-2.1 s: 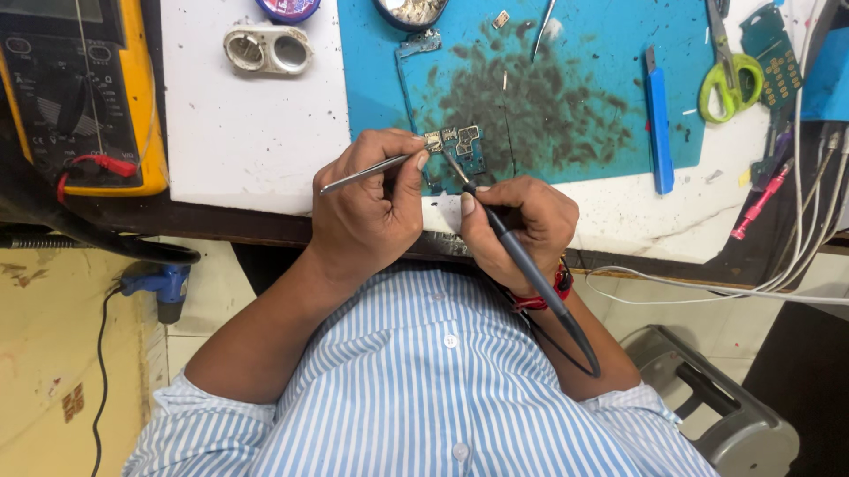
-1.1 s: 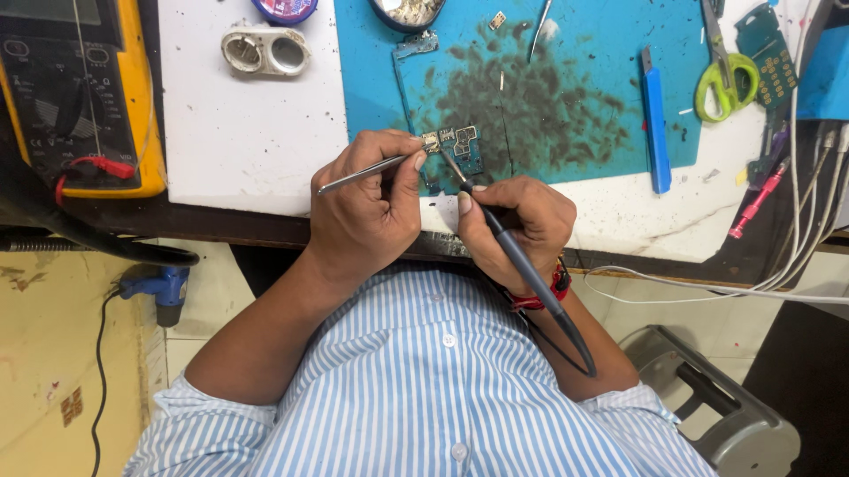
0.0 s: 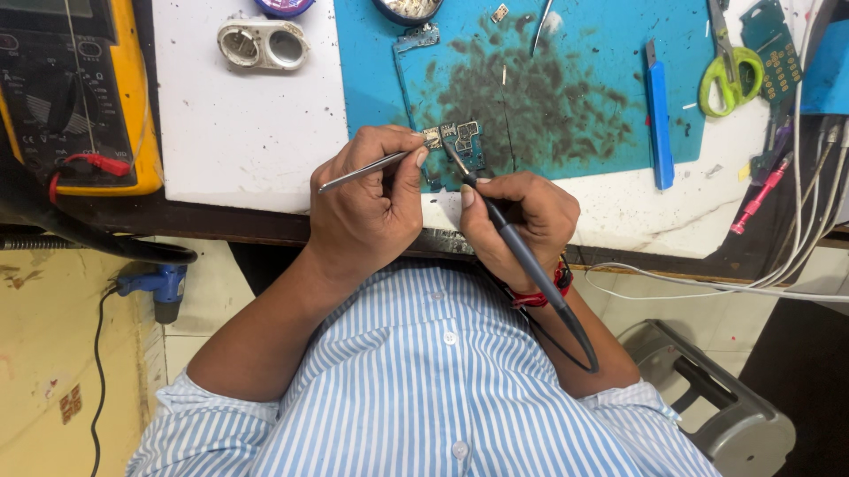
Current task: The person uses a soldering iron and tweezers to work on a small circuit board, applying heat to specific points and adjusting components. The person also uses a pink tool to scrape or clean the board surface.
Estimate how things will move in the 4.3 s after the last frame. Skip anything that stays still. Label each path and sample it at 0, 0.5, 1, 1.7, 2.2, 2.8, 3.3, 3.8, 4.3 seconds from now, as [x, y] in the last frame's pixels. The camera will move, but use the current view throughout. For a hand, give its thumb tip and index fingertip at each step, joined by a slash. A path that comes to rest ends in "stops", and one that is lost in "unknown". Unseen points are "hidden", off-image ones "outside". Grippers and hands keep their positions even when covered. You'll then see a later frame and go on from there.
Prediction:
grey soldering iron: [512, 242] [512, 240] [513, 241] [514, 235] [506, 199] [497, 203] [495, 200] [485, 215] [552, 207]
metal tweezers: [373, 167] [370, 164] [371, 166] [373, 162] [364, 163] [357, 159] [344, 147] [337, 130] [360, 134]
left hand: [419, 149]/[407, 144] [421, 147]/[411, 141] [422, 146]/[411, 137] [421, 148]/[410, 139] [418, 151]/[405, 133] [418, 146]/[405, 127] [412, 147]/[398, 125] [403, 130]/[391, 112] [416, 127]/[408, 122]
right hand: [470, 189]/[486, 187] [468, 189]/[484, 184] [468, 187]/[483, 182] [476, 184]/[492, 184] [475, 180]/[499, 116] [443, 178]/[496, 120] [454, 203]/[490, 128] [425, 209]/[470, 146] [495, 164]/[510, 151]

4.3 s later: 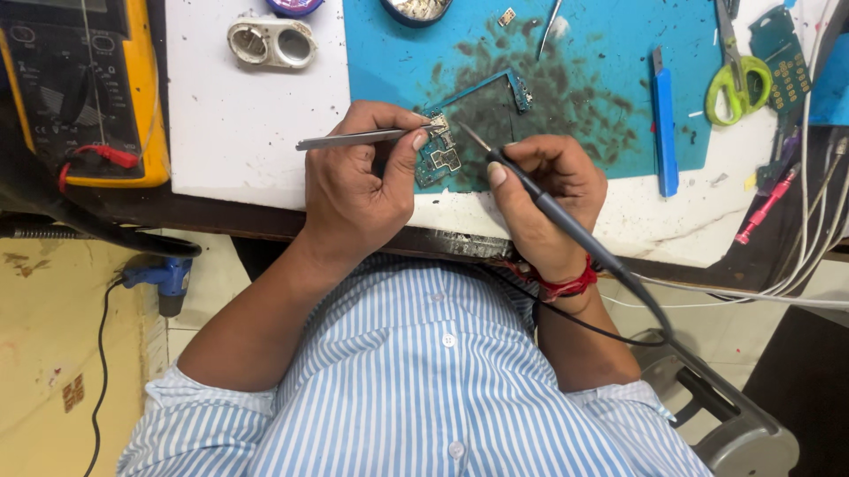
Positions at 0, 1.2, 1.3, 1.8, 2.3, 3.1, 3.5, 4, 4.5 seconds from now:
grey soldering iron: [554, 212] [560, 192] [560, 192] [516, 174] [495, 167] [564, 195] [561, 189] stops
metal tweezers: [365, 136] [368, 138] [367, 137] [365, 139] [355, 138] [378, 148] stops
right hand: [499, 168]/[514, 156] [498, 163]/[507, 154] [499, 162]/[508, 153] [500, 140]/[503, 100] [474, 129]/[489, 105] [510, 161]/[522, 151] [502, 160]/[511, 149] stops

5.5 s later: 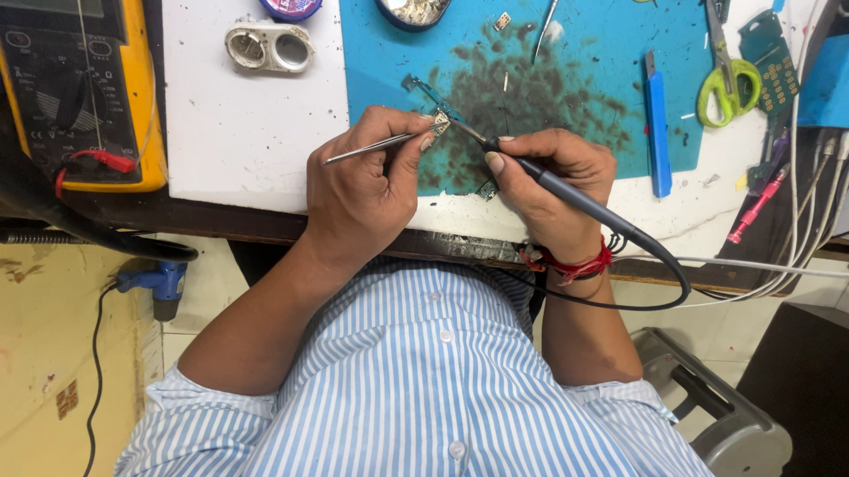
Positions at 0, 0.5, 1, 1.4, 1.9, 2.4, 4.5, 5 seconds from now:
metal tweezers: [378, 146] [379, 145] [379, 146] [369, 135] [376, 143] [377, 146] [197, 360] [318, 367]
small blue-green circuit board: [442, 125] [442, 124] [442, 125] [439, 126] [439, 125] [438, 127] [425, 174] hidden
left hand: [429, 133]/[418, 128] [429, 131]/[418, 127] [429, 131]/[418, 127] [421, 128]/[415, 122] [425, 129]/[414, 124] [425, 132]/[413, 125] [242, 366]/[254, 314] [388, 368]/[375, 332]

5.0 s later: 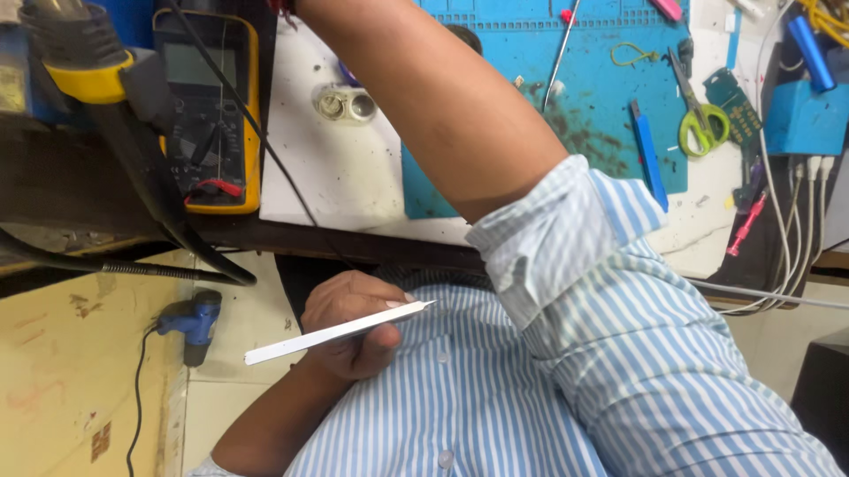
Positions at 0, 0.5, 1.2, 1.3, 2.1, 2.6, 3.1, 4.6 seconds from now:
metal tweezers: [340, 330] [401, 224] [587, 164] [569, 180] [508, 203] [508, 203] [502, 198] [510, 197]
left hand: [397, 327]/[386, 305] [448, 237]/[443, 236] [458, 193]/[433, 176] [453, 190]/[430, 165] [449, 183]/[430, 155] stops

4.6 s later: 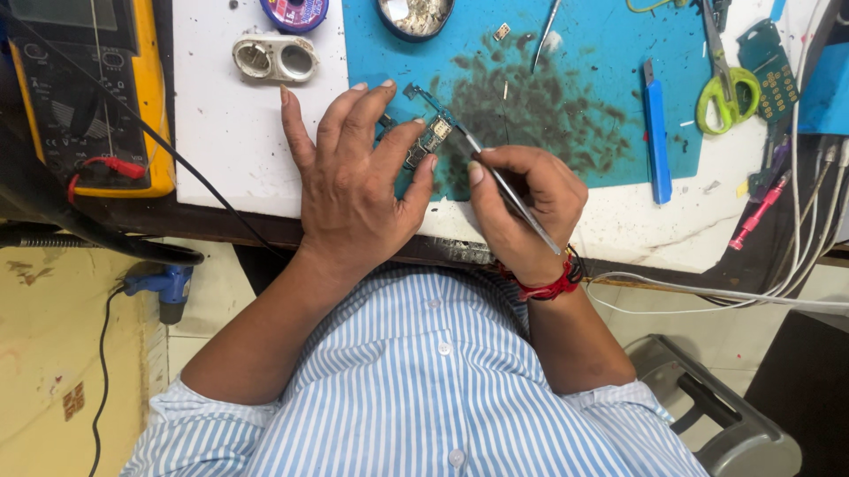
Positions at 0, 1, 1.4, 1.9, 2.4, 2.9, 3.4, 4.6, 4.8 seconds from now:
metal tweezers: [507, 189] [511, 190] [514, 193] [522, 197] [509, 192] stops
left hand: [433, 165]/[414, 130] [431, 163]/[413, 131] [427, 164]/[419, 127] [447, 181]/[428, 175] [467, 211]/[433, 143] [468, 208]/[433, 144] [465, 203]/[433, 145] stops
right hand: [479, 167]/[490, 156] [482, 165]/[494, 155] [487, 171]/[501, 159] [499, 190]/[507, 179] [481, 173]/[493, 157] stops

